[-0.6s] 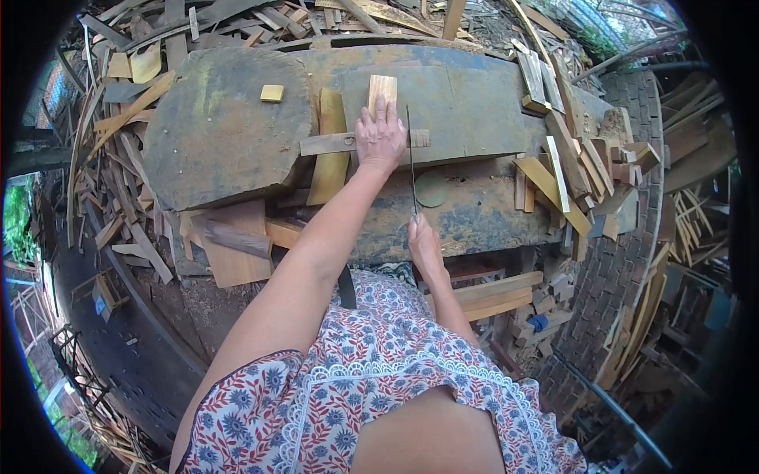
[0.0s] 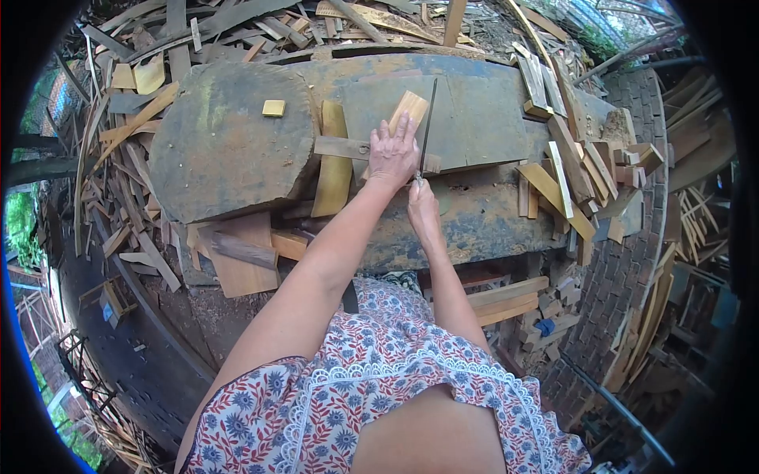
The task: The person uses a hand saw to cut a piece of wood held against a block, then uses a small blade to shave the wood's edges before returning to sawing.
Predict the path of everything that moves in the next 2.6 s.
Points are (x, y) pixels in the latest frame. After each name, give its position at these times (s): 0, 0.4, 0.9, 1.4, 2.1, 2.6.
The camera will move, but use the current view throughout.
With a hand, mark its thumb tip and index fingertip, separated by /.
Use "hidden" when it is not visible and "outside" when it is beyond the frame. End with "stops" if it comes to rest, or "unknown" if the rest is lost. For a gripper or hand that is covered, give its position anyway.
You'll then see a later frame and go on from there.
hand saw: (425, 137) (424, 133) (413, 128) (407, 131) (408, 149) (412, 151)
light rectangular wood block: (406, 116) (404, 115) (387, 109) (375, 108) stops
flat gray-brown wood strip: (370, 152) (369, 151) (360, 154) (355, 157) (358, 158) (361, 159)
left hand: (410, 142)/(409, 119) (410, 143)/(413, 121) (397, 139)/(402, 116) (391, 133)/(392, 111) (390, 130)/(383, 106) (390, 129)/(383, 106)
right hand: (416, 182)/(416, 187) (407, 181)/(408, 176) (404, 178)/(405, 171) (407, 175)/(408, 179) (411, 200)/(414, 201) (415, 195)/(417, 198)

